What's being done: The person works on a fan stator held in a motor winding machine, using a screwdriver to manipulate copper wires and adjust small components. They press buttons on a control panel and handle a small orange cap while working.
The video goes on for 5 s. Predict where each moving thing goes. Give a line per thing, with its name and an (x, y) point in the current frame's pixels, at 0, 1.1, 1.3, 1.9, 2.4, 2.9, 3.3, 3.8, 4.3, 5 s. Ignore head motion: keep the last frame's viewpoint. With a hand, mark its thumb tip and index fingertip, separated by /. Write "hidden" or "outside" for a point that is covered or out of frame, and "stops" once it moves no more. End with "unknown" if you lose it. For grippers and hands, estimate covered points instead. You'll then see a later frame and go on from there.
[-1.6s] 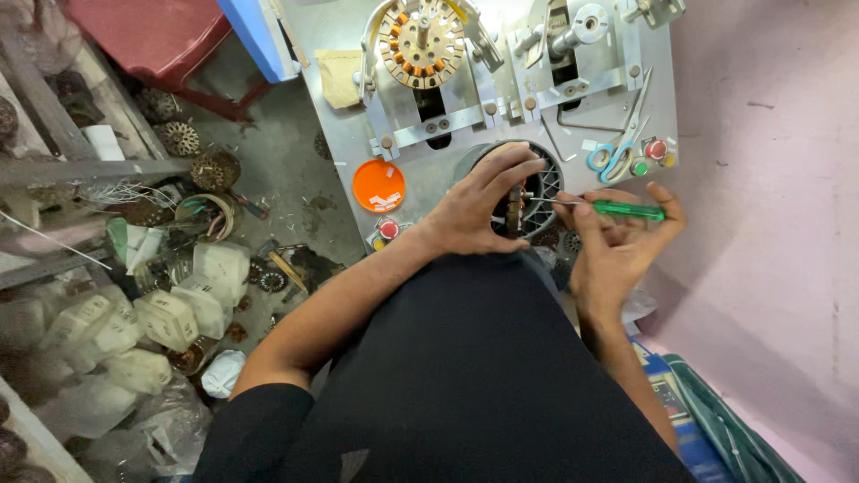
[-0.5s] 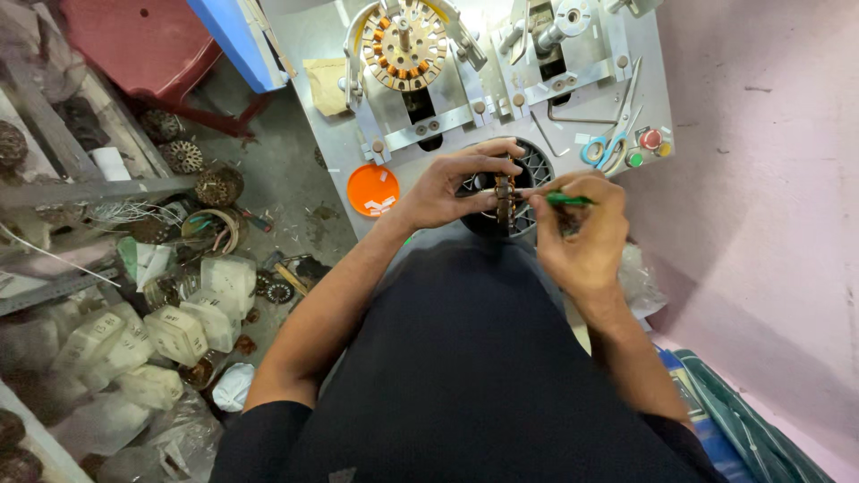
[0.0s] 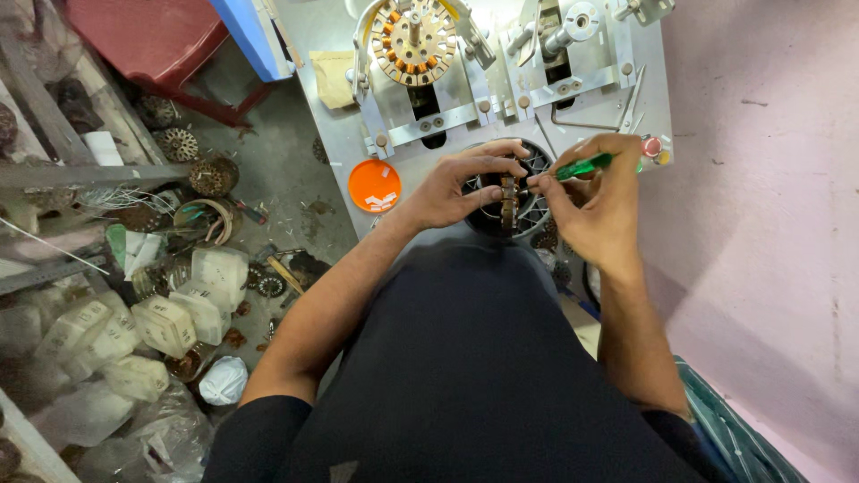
green-handled screwdriver: (574, 169) (611, 191) (611, 194) (564, 213) (524, 230) (570, 221) (545, 231) (538, 230) (548, 208) (555, 184)
copper-wound fan stator with steel shaft: (509, 199) (458, 202) (458, 202) (458, 202) (458, 202) (491, 198) (495, 200) (496, 197) (497, 202) (493, 205)
small white insulation piece: hidden hidden hidden (469, 199) (484, 211) (535, 199) (517, 203) (513, 201) (512, 199) hidden
left hand: (502, 197)/(518, 174) (386, 173)/(375, 173) (387, 177)/(381, 177) (461, 214)/(463, 198) (473, 221)/(473, 209) (492, 203)/(500, 159) (501, 210)/(516, 174) (499, 207)/(516, 174) (499, 202)/(515, 177) (500, 209)/(517, 172)
right hand: (546, 178)/(587, 149) (581, 186)/(638, 173) (580, 187)/(625, 170) (470, 212)/(468, 205) (493, 214)/(494, 207) (540, 206)/(546, 200) (524, 209)/(529, 201) (518, 208)/(523, 199) (517, 208)/(521, 196) (528, 211)/(532, 199)

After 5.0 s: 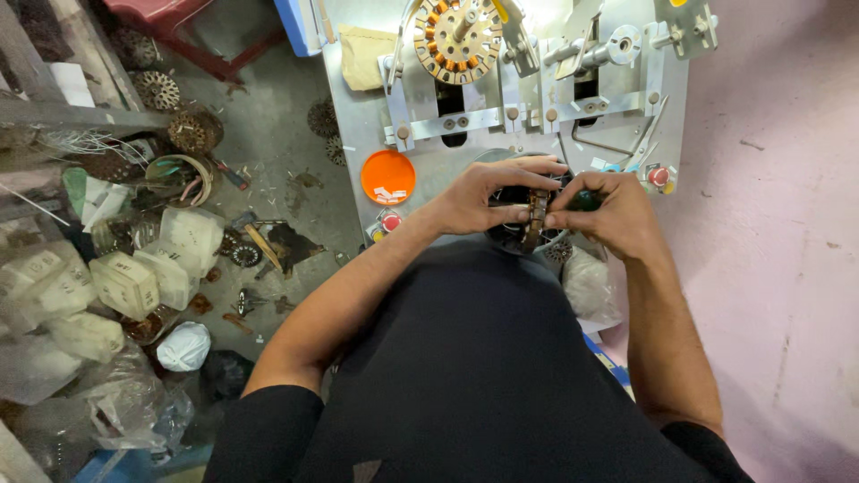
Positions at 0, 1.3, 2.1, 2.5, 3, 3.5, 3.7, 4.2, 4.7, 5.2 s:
green-handled screwdriver: (584, 200) (630, 234) (605, 265) (600, 238) (627, 220) (628, 233) (736, 242) (650, 229) (658, 230) (669, 237)
left hand: (532, 219)/(556, 184) (543, 259)/(572, 175) (539, 219)/(559, 190) (538, 221)/(560, 195) (538, 212)/(562, 191) (534, 210)/(554, 179) (444, 180)/(439, 169) (390, 191)/(380, 187) (397, 187)/(388, 184) (399, 182)/(397, 180)
right hand: (551, 222)/(558, 210) (603, 232)/(673, 220) (571, 247)/(626, 265) (575, 231)/(614, 237) (592, 214)/(650, 209) (595, 226)/(653, 229) (695, 220)/(769, 242) (615, 221)/(679, 216) (626, 218)/(691, 218) (638, 222)/(691, 214)

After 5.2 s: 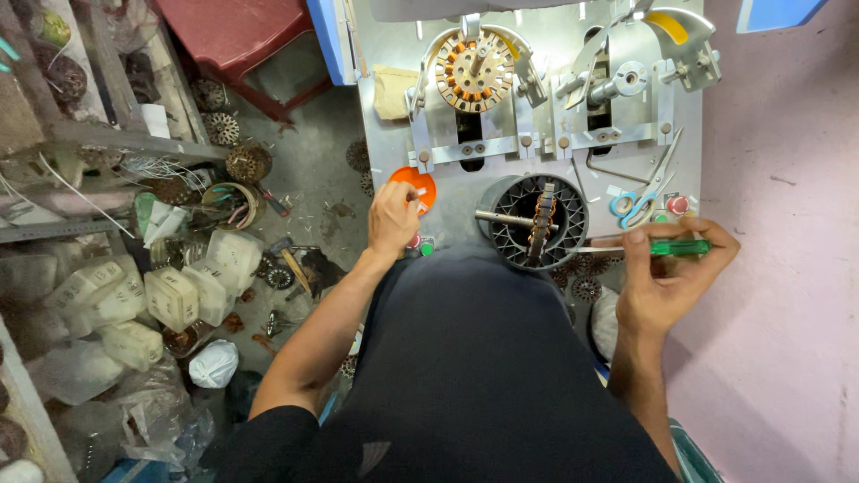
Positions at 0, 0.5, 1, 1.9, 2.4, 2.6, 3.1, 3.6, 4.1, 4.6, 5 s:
green-handled screwdriver: (663, 248) (600, 252) (595, 261) (572, 249) (565, 253) (577, 255) (584, 268) (575, 266) (578, 259) (583, 263) (587, 268)
copper-wound fan stator with steel shaft: (541, 223) (541, 223) (541, 223) (541, 223) (541, 223) (541, 223) (541, 236) (542, 241) stops
small white insulation piece: hidden hidden hidden (531, 220) (537, 234) (544, 236) (555, 237) stops
left hand: (416, 199)/(414, 197) (426, 186)/(415, 178) (411, 192)/(410, 188) (522, 222)/(522, 212) (529, 233)/(532, 222) (537, 235)/(536, 224) (534, 238)/(564, 208) (538, 240)/(560, 217) (539, 236)/(559, 219) (539, 237)/(559, 217) (536, 246)/(559, 217)
right hand: (632, 233)/(683, 225) (576, 236)/(569, 224) (569, 241)/(559, 228) (541, 223)/(549, 214) (546, 235)/(550, 228) (555, 238)/(561, 232) (558, 245)/(569, 237) (555, 245)/(562, 236) (554, 245)/(560, 235) (558, 244)/(562, 237) (560, 247)/(569, 243)

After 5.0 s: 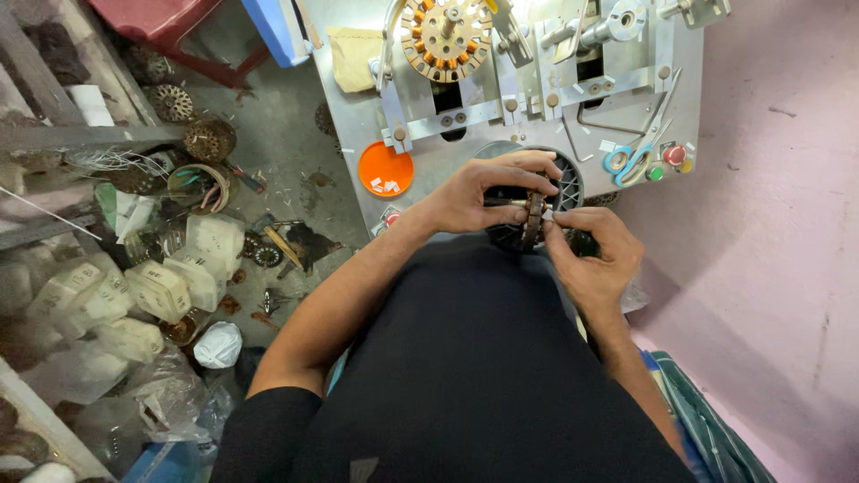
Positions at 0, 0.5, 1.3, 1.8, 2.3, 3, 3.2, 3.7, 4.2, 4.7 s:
green-handled screwdriver: (582, 243) (578, 246) (569, 235) (587, 206) (581, 208) (630, 221) (613, 243) (576, 275) (618, 230) (617, 194)
left hand: (526, 226)/(550, 190) (528, 223)/(548, 191) (528, 215)/(549, 193) (523, 220)/(547, 188) (518, 217)/(542, 190) (535, 255)/(554, 171) (533, 253)/(554, 170) (527, 217)/(553, 185) (532, 216)/(555, 184) (532, 211)/(555, 186)
right hand: (552, 221)/(562, 217) (548, 222)/(558, 218) (544, 220)/(548, 211) (547, 219)/(551, 206) (546, 219)/(557, 205) (620, 213)/(662, 198) (577, 232)/(659, 233) (553, 243)/(591, 288) (582, 219)/(637, 222) (580, 200)/(638, 185)

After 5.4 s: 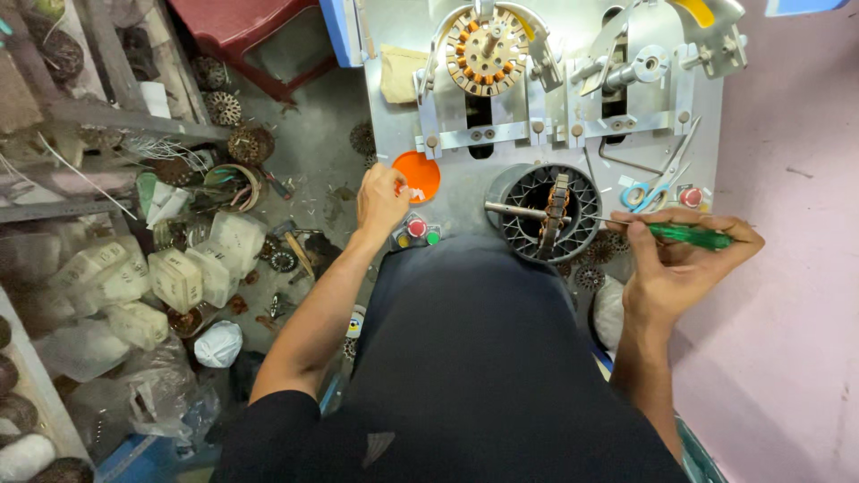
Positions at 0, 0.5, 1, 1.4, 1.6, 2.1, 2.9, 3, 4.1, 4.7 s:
green-handled screwdriver: (674, 233) (647, 250) (584, 259) (577, 265) (576, 261) (590, 264) (574, 252) (578, 248) (602, 234) (624, 266)
copper-wound fan stator with steel shaft: (553, 216) (553, 216) (553, 216) (553, 216) (553, 216) (546, 229) (544, 231) (545, 232) (549, 231) (554, 226)
small white insulation piece: hidden hidden (538, 238) (544, 248) (546, 244) (563, 232) (555, 229) (555, 229) hidden hidden
left hand: (407, 188)/(400, 186) (436, 178)/(429, 173) (528, 237)/(530, 226) (537, 247)/(540, 236) (541, 245)/(544, 235) (540, 231)/(572, 200) (542, 228)/(562, 209) (542, 228)/(561, 208) (542, 242)/(571, 196) (547, 266)/(575, 188)
right hand: (637, 221)/(706, 225) (636, 228)/(629, 206) (545, 249)/(548, 239) (550, 249)/(557, 240) (551, 245)/(559, 240) (565, 240)/(577, 234) (559, 238)/(566, 227) (558, 239)/(565, 227) (562, 245)/(587, 213) (592, 254)/(668, 261)

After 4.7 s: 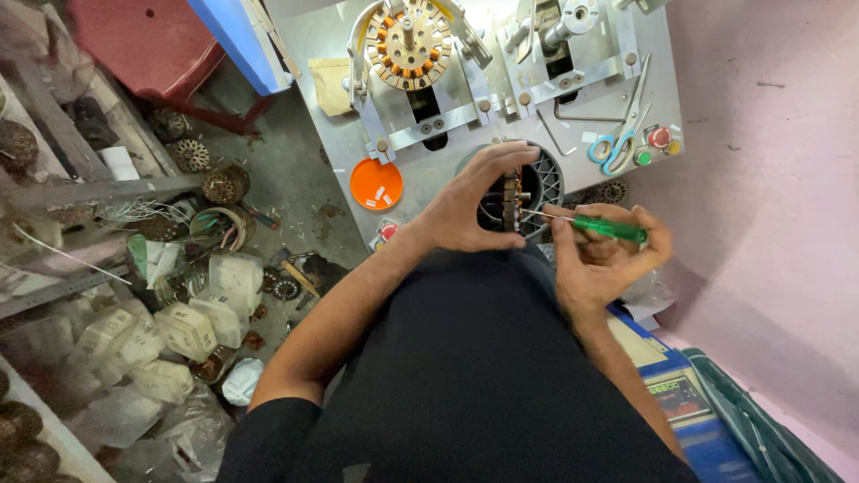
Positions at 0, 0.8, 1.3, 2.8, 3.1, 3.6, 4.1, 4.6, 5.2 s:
green-handled screwdriver: (595, 225) (563, 205) (587, 185) (584, 205) (528, 219) (542, 233) (574, 234) (553, 243) (543, 238)
small white insulation piece: hidden hidden hidden (373, 184) (475, 205) (515, 221) (538, 213) (522, 213) (516, 213)
left hand: (518, 241)/(527, 156) (504, 213)/(523, 181) (508, 205)/(523, 179) (390, 173)/(387, 166) (467, 211)/(462, 198) (505, 224)/(506, 213) (508, 211)/(511, 167) (508, 219)/(521, 187) (505, 219)/(523, 189)
right hand: (561, 219)/(636, 211) (540, 208)/(574, 198) (557, 190)/(603, 166) (563, 193)/(559, 167) (488, 213)/(490, 195) (523, 220)/(527, 213) (550, 214)/(551, 209) (527, 220)/(533, 210) (521, 221)/(525, 214)

